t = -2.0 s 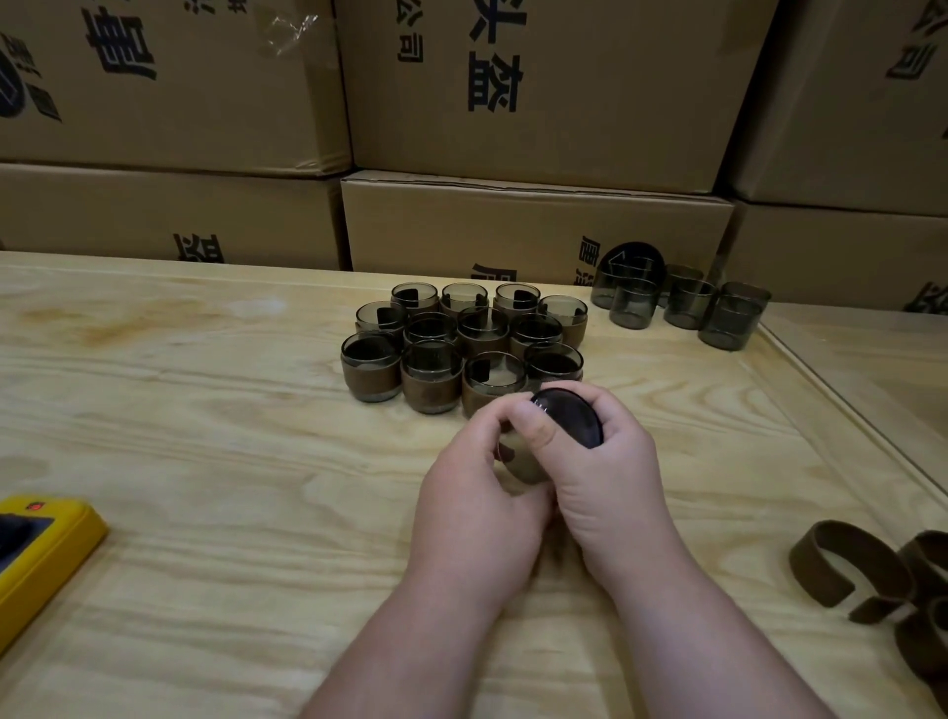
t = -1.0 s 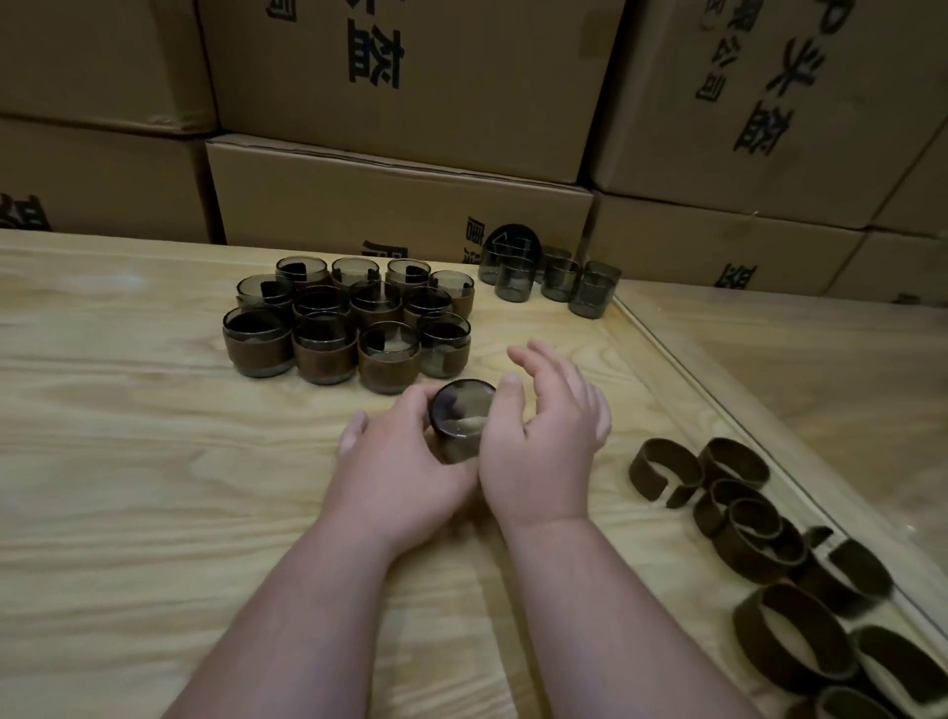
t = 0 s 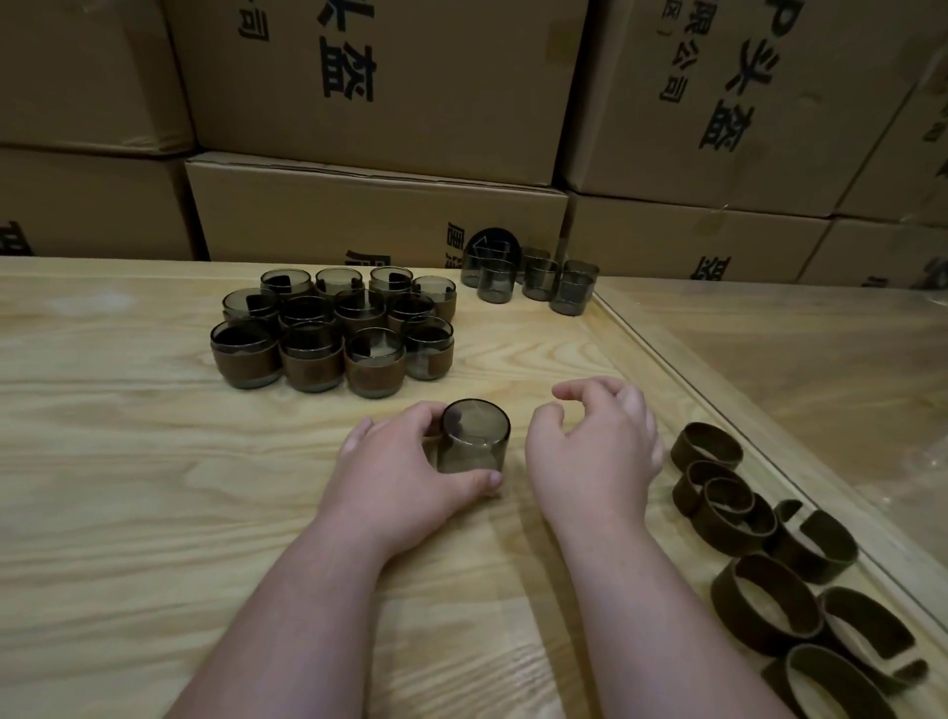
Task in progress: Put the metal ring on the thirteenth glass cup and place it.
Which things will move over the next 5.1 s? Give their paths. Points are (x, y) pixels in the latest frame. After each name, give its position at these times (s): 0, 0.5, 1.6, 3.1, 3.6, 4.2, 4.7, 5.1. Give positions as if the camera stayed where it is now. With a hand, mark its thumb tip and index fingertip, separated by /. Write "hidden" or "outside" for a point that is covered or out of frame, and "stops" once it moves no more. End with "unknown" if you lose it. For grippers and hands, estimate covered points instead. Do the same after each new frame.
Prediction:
brown open metal ring: hidden hidden (483, 389) (491, 381) (460, 377) (468, 403) (470, 404) (460, 404)
left hand: (502, 473)/(462, 416) (505, 461)/(458, 382) (504, 432)/(472, 362) (500, 425)/(468, 354) (460, 387)/(441, 354) (461, 416)/(454, 376) (459, 424)/(458, 382) (451, 416)/(453, 380)
right hand: (552, 407)/(548, 391) (547, 421)/(535, 396) (570, 365)/(538, 348) (518, 371)/(522, 361) (461, 405)/(482, 363) (464, 431)/(474, 382) (478, 432)/(484, 397) (478, 418)/(480, 391)

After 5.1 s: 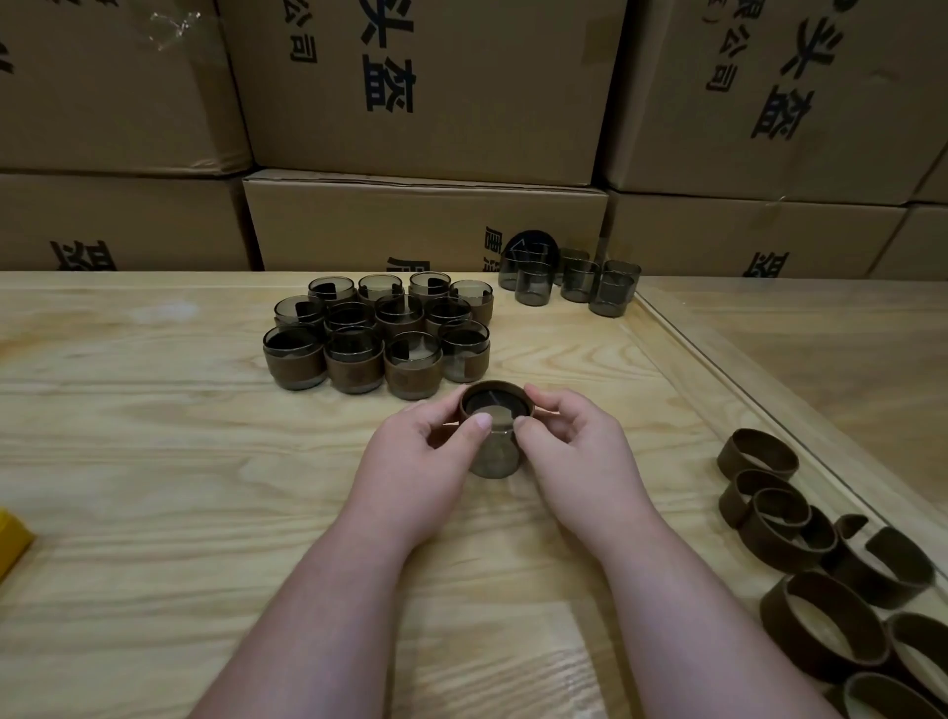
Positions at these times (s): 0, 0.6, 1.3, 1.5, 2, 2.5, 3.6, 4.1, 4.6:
smoky glass cup: (493, 436) (495, 404) (493, 396) (493, 396) (489, 392) (460, 421) (489, 491) (431, 433) (368, 407)
brown open metal ring: (495, 406) (495, 390) (493, 394) (493, 395) (489, 393) (469, 414) (488, 462) (435, 423) (374, 413)
left hand: (485, 418)/(486, 383) (482, 401)/(472, 365) (455, 391)/(463, 369) (456, 394)/(467, 369) (452, 397)/(467, 366) (436, 370)/(466, 379) (485, 386)/(511, 397) (410, 371)/(410, 371) (404, 399)/(394, 369)
right hand: (512, 421)/(514, 394) (525, 385)/(509, 377) (531, 383)/(516, 377) (530, 381)/(503, 375) (529, 382)/(510, 368) (454, 426)/(462, 412) (485, 406)/(469, 449) (489, 400)/(478, 410) (492, 412)/(477, 427)

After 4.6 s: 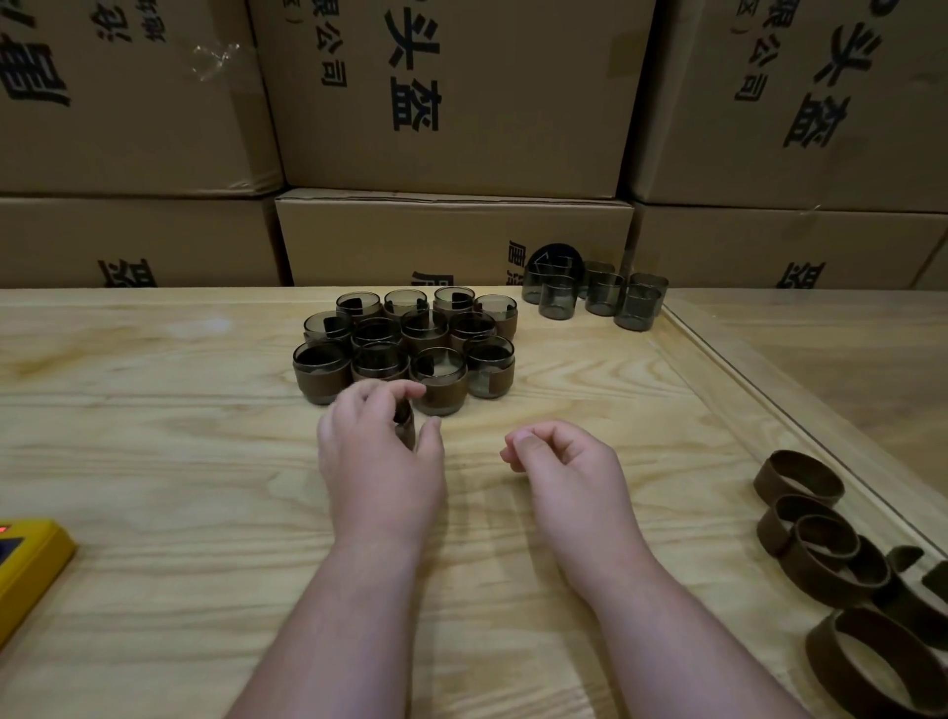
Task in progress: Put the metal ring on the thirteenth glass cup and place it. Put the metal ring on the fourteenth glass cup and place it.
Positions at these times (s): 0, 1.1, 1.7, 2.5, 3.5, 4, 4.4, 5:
smoky glass cup: (394, 424) (362, 407) stops
brown open metal ring: (400, 430) (364, 420) stops
smoky glass cup: (557, 298) (557, 298) (557, 298) (539, 294) (569, 415) (547, 469) (499, 420) (529, 439)
smoky glass cup: hidden hidden hidden hidden (597, 368) (626, 435) (646, 426) (646, 426)
left hand: (429, 416)/(420, 386) (459, 405)/(471, 406) (483, 422)/(487, 405) (490, 424)/(496, 421) (515, 451)/(514, 393) (581, 510)/(561, 415) (532, 465)/(500, 379) (526, 484)/(550, 397)
right hand: (518, 430)/(503, 446) (583, 385)/(626, 353) (538, 300)/(560, 256) (522, 286)/(534, 274) (573, 381)/(569, 375) (603, 403)/(587, 402) (499, 433)/(509, 371) (516, 402)/(531, 405)

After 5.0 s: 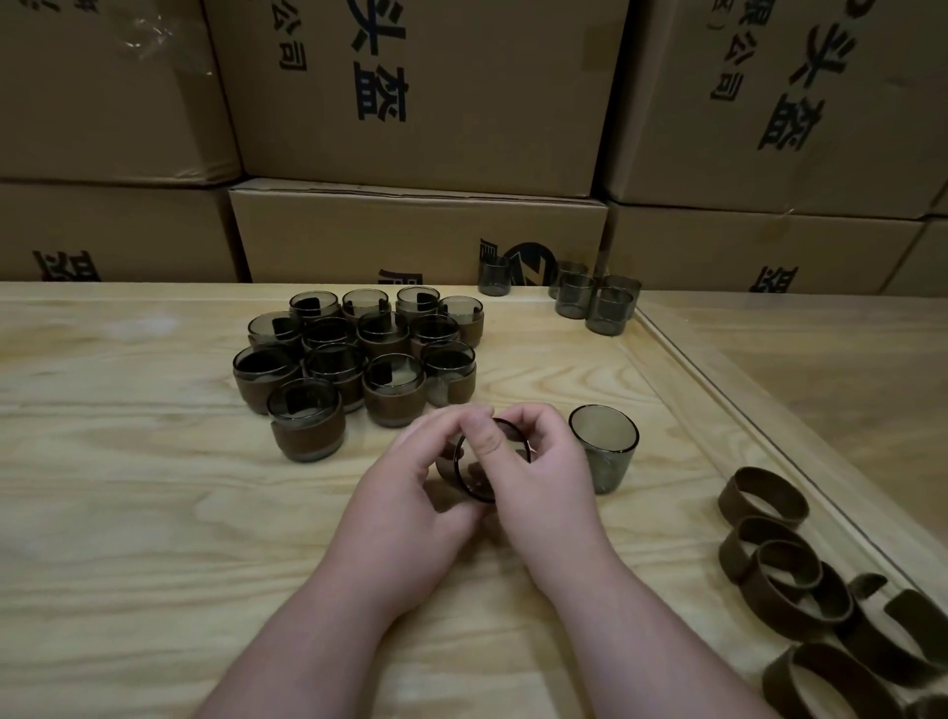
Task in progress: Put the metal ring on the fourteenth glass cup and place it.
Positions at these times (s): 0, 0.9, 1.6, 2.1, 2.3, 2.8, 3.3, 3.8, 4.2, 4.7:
smoky glass cup: (481, 458) (476, 457) (476, 458) (424, 455) (416, 454) (428, 436) (441, 443) (479, 391) (454, 434) (487, 492)
left hand: (478, 505)/(502, 415) (490, 502)/(503, 409) (492, 462)/(468, 403) (415, 420)/(423, 420) (393, 416)/(421, 407) (375, 394)/(433, 403) (392, 404)/(416, 379) (440, 410)/(438, 398) (465, 446)/(446, 398) (531, 518)/(499, 426)
right hand: (463, 420)/(485, 421) (442, 450)/(460, 418) (516, 393)/(483, 449) (425, 456)/(430, 427) (398, 487)/(417, 420) (438, 476)/(405, 412) (407, 478)/(439, 402) (450, 444)/(509, 388) (522, 416)/(498, 422) (647, 406)/(632, 377)

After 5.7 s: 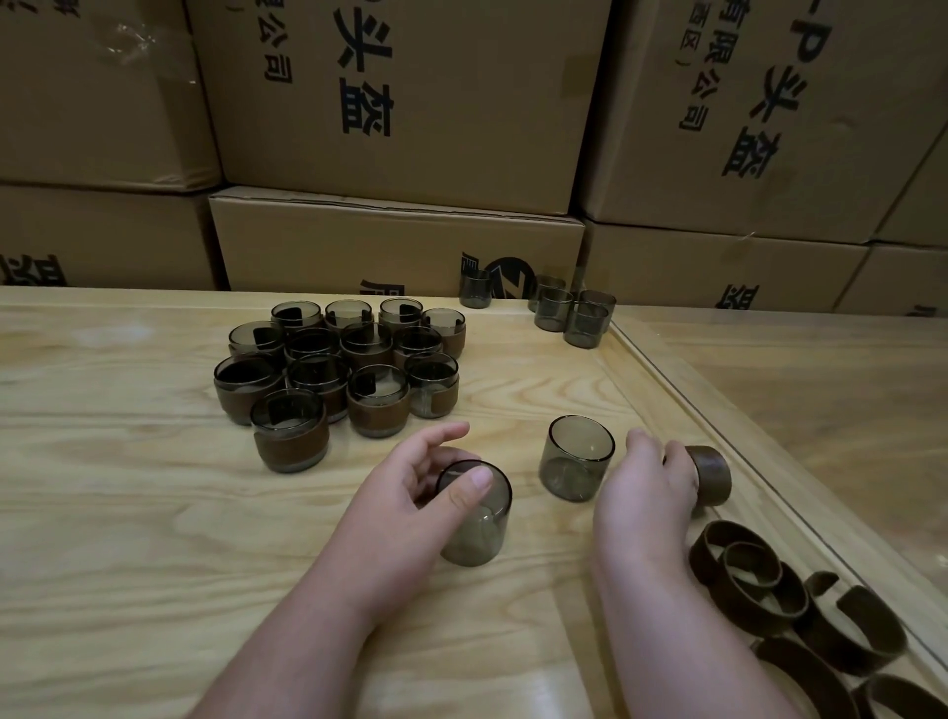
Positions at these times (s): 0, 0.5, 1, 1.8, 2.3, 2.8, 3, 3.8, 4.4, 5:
smoky glass cup: (472, 513) (472, 513) (472, 513) (472, 513) (472, 513) (472, 513) (472, 513) (472, 513) (450, 486) (455, 484)
brown open metal ring: (705, 476) (740, 477) (530, 390) (458, 416) (441, 417) (448, 429) (447, 441) (463, 454) (454, 452) (459, 467)
left hand: (482, 481)/(471, 429) (481, 482)/(470, 426) (492, 518)/(496, 440) (460, 449)/(444, 399) (437, 448)/(411, 405) (463, 451)/(426, 404) (454, 464)/(424, 416) (451, 488)/(445, 453) (450, 481)/(437, 449) (449, 504)/(435, 476)
right hand: (642, 432)/(669, 434) (658, 424)/(721, 423) (517, 434)/(542, 385) (481, 428)/(484, 388) (451, 452)/(466, 398) (446, 467)/(468, 402) (449, 477)/(465, 424) (480, 493)/(486, 458) (487, 449)/(475, 444) (508, 470)/(471, 458)

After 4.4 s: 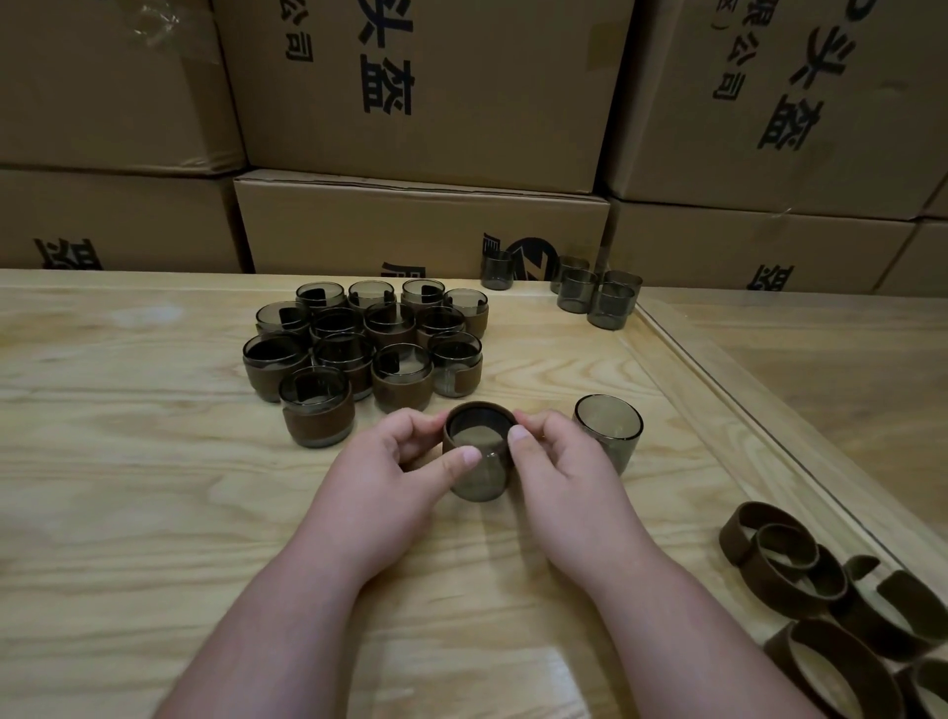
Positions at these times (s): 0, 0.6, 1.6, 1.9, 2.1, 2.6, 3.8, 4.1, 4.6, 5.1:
smoky glass cup: (480, 457) (483, 456) (472, 422) (478, 437) (479, 438) (459, 415) (353, 409) stops
brown open metal ring: (480, 428) (484, 444) (471, 401) (477, 416) (478, 417) (458, 413) (355, 423) stops
smoky glass cup: (606, 433) (606, 433) (606, 433) (606, 433) (606, 433) (606, 433) (598, 425) (602, 420) (464, 436) (488, 444)
left hand: (475, 457)/(462, 425) (474, 481)/(460, 453) (454, 449)/(436, 380) (461, 444)/(451, 392) (462, 445)/(455, 394) (447, 421)/(430, 380) (361, 413)/(337, 375) (395, 407)/(403, 392) (500, 468)/(450, 371) (496, 496)/(493, 407)
right hand: (512, 426)/(500, 422) (532, 449)/(496, 436) (470, 453)/(495, 384) (470, 462)/(473, 420) (473, 464)/(486, 413) (464, 457)/(474, 380) (564, 418)/(569, 396) (561, 423)/(579, 395) (496, 439)/(466, 416) (463, 441)/(485, 390)

